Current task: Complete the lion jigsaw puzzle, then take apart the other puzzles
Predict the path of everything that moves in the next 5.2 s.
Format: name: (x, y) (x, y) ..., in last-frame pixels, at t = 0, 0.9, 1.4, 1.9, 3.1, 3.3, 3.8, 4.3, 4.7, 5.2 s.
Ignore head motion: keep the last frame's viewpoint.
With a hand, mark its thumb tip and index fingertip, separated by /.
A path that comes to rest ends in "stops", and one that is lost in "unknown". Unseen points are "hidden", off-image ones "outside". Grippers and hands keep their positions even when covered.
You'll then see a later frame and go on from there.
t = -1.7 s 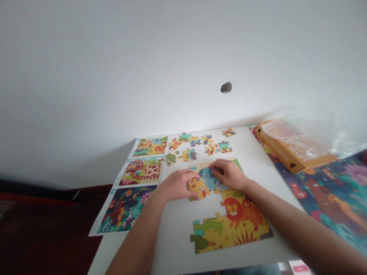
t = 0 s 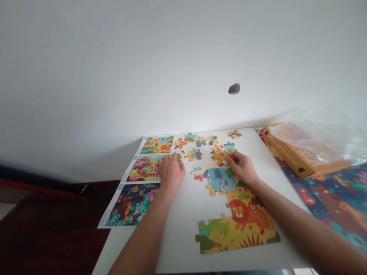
yellow puzzle piece: (220, 156) (243, 143) (233, 156) (228, 159) (221, 202) stops
green treetop puzzle piece: (179, 157) (187, 151) (216, 181) (183, 154) (184, 157) stops
left hand: (181, 162)/(178, 155) (185, 157)/(181, 149) (207, 183)/(213, 172) (182, 159)/(179, 152) (217, 198)/(220, 189) (216, 198)/(220, 191) (214, 201)/(218, 192) (212, 212)/(215, 194) (213, 208)/(215, 194) (212, 212)/(214, 197)
right hand: (227, 157)/(228, 161) (250, 142)/(249, 146) (237, 150)/(239, 156) (233, 157)/(235, 161) (227, 195)/(232, 194) (226, 195)/(231, 193) (227, 197)/(229, 191) (226, 197)/(230, 191) (227, 195)/(229, 191) (226, 200)/(229, 191)

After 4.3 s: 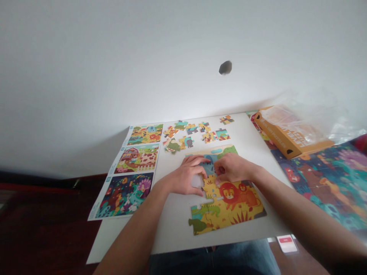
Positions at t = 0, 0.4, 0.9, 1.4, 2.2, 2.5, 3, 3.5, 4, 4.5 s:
left hand: (204, 197)/(206, 180) (204, 193)/(206, 180) (204, 197)/(205, 183) (204, 196)/(206, 181) (211, 200)/(210, 181) (212, 201)/(209, 181) (212, 200)/(210, 181) (199, 164)/(203, 164) (195, 160)/(200, 161) (194, 160)/(199, 160)
right hand: (217, 182)/(220, 176) (218, 180)/(220, 176) (217, 184)/(220, 176) (217, 183)/(220, 176) (218, 182)/(221, 177) (217, 190)/(221, 177) (216, 190)/(221, 178) (215, 191)/(222, 181) (228, 143)/(224, 136) (231, 138)/(229, 138)

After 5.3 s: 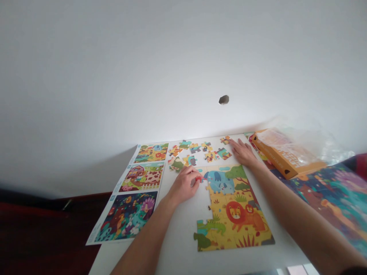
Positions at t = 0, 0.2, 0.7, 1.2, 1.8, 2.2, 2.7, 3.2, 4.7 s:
orange and brown puzzle piece: (226, 141) (231, 146) (231, 147) (238, 150) (203, 180) (190, 173) (189, 177) (190, 177) (180, 178)
left hand: (198, 179)/(203, 179) (197, 179)/(203, 179) (186, 177)/(195, 172) (196, 180)/(201, 174) (203, 188)/(204, 172) (184, 169)/(186, 170) (187, 174)/(188, 169) (192, 183)/(195, 170) (184, 178)/(184, 165)
right hand: (234, 149)/(229, 141) (235, 149)/(233, 142) (235, 150)/(232, 144) (237, 149)/(239, 147) (206, 175)/(209, 183) (207, 175)/(208, 181) (207, 178)/(207, 181) (208, 180)/(206, 182) (232, 160)/(237, 148)

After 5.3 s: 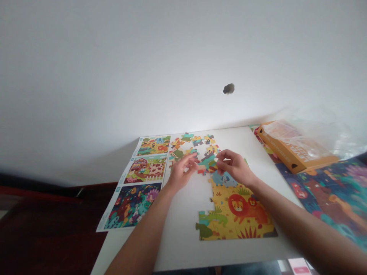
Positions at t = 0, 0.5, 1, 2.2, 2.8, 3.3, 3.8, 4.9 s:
teal puzzle piece with red leaves: (209, 163) (204, 192) (206, 202) (205, 196) (193, 196) (190, 229) (191, 223) (186, 193)
left hand: (197, 165)/(197, 154) (206, 183)/(209, 180) (210, 194)/(215, 189) (210, 207)/(217, 189) (194, 204)/(204, 187) (189, 239)/(197, 215) (188, 234)/(197, 231) (185, 191)/(191, 186)
right hand: (218, 163)/(219, 159) (217, 167)/(215, 168) (216, 167)/(215, 169) (217, 166)/(215, 168) (217, 166)/(216, 168) (217, 167)/(216, 168) (217, 166)/(216, 168) (216, 173)/(210, 171)

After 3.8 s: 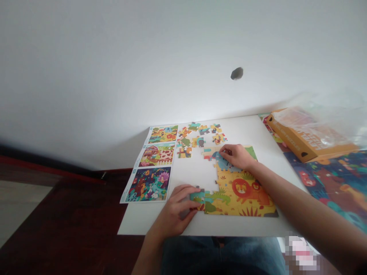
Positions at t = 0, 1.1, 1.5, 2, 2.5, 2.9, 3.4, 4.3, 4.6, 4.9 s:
green treetop puzzle piece: (186, 142) (186, 142) (188, 142) (190, 142) (178, 138) (178, 140) stops
teal puzzle piece with red leaves: (197, 201) (193, 176) stops
cream, green and red puzzle piece: hidden hidden hidden hidden hidden (185, 146) (188, 149) (203, 186) (203, 192) (203, 189)
partly assembled lion puzzle: (241, 188) (241, 188) (239, 188) (248, 187) stops
left hand: (194, 209)/(202, 207) (191, 174)/(197, 170) (199, 148)/(194, 138) (191, 146)/(188, 139) (179, 142)/(173, 139) (191, 146)/(183, 140) (193, 148)/(187, 142) (209, 177)/(211, 176) (211, 185)/(212, 184) (207, 178)/(212, 178)
right hand: (222, 154)/(221, 155) (221, 160)/(216, 158) (220, 159)/(216, 146) (228, 157)/(221, 145) stops

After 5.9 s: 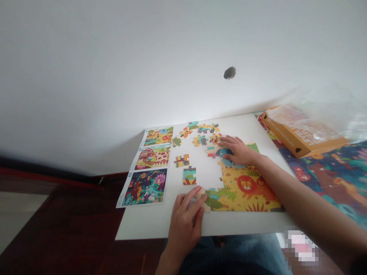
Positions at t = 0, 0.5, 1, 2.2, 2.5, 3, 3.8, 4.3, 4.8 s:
teal puzzle piece with red leaves: (190, 176) (190, 176) (190, 176) (190, 176) (190, 176) (190, 176) (190, 173) (194, 161) (198, 156)
cream, green and red puzzle piece: (202, 201) (202, 200) (203, 201) (202, 201) (193, 199) (195, 199) (190, 193) (192, 178) (190, 173)
left hand: (200, 209)/(208, 196) (201, 209)/(208, 197) (206, 212)/(205, 193) (204, 208)/(204, 193) (189, 211)/(195, 193) (189, 208)/(195, 201) (183, 203)/(196, 192) (182, 190)/(197, 179) (173, 160)/(179, 153)

